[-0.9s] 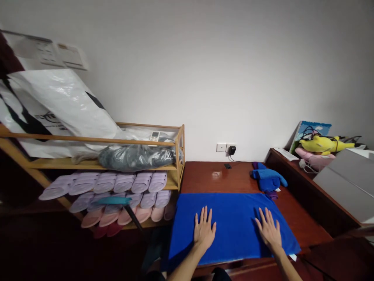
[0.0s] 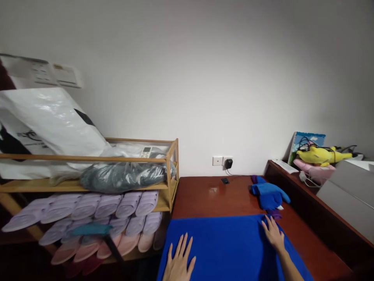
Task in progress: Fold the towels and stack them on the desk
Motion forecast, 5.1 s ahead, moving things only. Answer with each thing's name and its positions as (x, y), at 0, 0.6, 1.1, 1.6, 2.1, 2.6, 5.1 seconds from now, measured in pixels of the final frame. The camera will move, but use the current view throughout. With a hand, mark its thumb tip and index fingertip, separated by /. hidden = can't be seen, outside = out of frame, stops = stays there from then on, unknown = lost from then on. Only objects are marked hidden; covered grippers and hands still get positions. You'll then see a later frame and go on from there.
left hand: (193, 257)/(193, 238) (193, 256)/(194, 237) (183, 239)/(182, 224) (181, 235)/(180, 220) (186, 245)/(185, 227) outside/(177, 259) (223, 205)/(222, 203)
right hand: (263, 223)/(265, 216) (254, 227)/(258, 218) (262, 237)/(266, 227) (250, 249)/(252, 232) (248, 269)/(250, 248) outside/(242, 258) unknown

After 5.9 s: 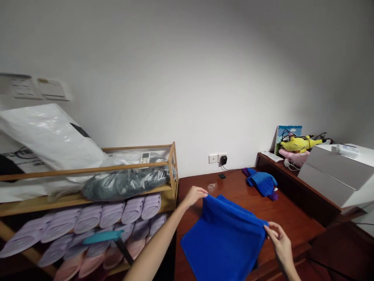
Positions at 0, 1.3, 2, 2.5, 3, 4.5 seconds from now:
blue towel: (225, 237) (219, 219) (222, 269) (213, 246) (211, 232) (213, 235)
left hand: (209, 193)/(208, 193) (179, 203)/(176, 204) (156, 257)/(152, 260) (186, 208)/(185, 209) (190, 203)/(188, 203) (203, 218)/(203, 207)
right hand: (266, 228)/(266, 223) (261, 192)/(259, 190) (281, 216)/(278, 214) (239, 204)/(241, 210) (229, 202)/(229, 202) (206, 216)/(207, 206)

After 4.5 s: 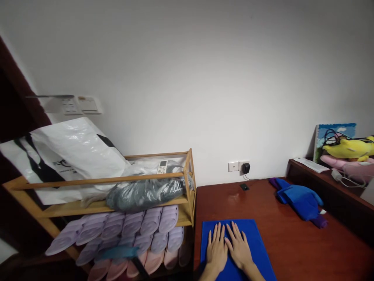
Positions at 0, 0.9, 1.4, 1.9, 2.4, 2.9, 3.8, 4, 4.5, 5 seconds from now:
left hand: (226, 240)/(224, 225) (222, 266)/(222, 247) outside/(219, 280) outside/(212, 280) outside outside outside/(221, 272) outside/(222, 273) outside outside
right hand: (228, 239)/(230, 225) (233, 263)/(235, 243) outside/(252, 269) outside/(256, 265) outside/(258, 273) outside/(258, 265) outside/(263, 268) outside/(265, 272) outside/(226, 271) outside/(254, 277)

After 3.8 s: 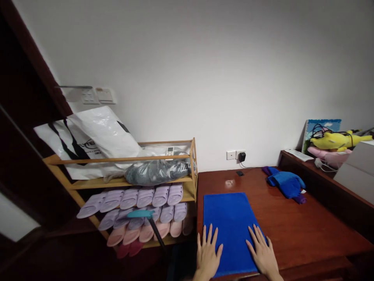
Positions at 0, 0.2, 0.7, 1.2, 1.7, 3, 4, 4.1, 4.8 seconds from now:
left hand: (220, 244)/(217, 227) (220, 245)/(218, 228) (218, 261)/(216, 242) (216, 271)/(216, 253) (218, 238)/(214, 223) (221, 219)/(217, 206) (221, 219)/(216, 206) (220, 219)/(216, 206) (219, 213)/(214, 201)
right hand: (247, 243)/(249, 227) (248, 245)/(251, 229) (220, 244)/(221, 228) (239, 249)/(242, 232) (233, 235)/(238, 221) (241, 214)/(244, 204) unknown

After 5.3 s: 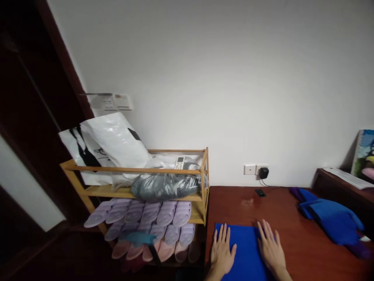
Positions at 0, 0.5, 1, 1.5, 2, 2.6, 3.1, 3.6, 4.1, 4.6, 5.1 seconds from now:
left hand: (235, 246)/(229, 227) (234, 243)/(229, 226) (232, 243)/(230, 228) (234, 243)/(228, 226) (233, 237)/(232, 223) (231, 232)/(224, 219) (232, 264)/(232, 245) outside outside outside outside
right hand: (258, 238)/(257, 224) (249, 239)/(252, 225) (231, 238)/(229, 226) (263, 242)/(268, 230) (238, 242)/(236, 229) (259, 247)/(264, 232) (263, 275)/(265, 254) outside outside outside outside

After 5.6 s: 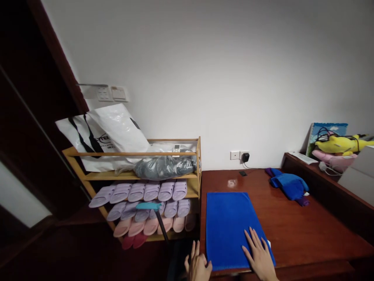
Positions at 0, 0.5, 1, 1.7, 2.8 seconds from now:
left hand: (206, 264)/(207, 266) (203, 269)/(204, 269) (215, 244)/(216, 228) (222, 242)/(219, 225) (217, 216)/(217, 207)

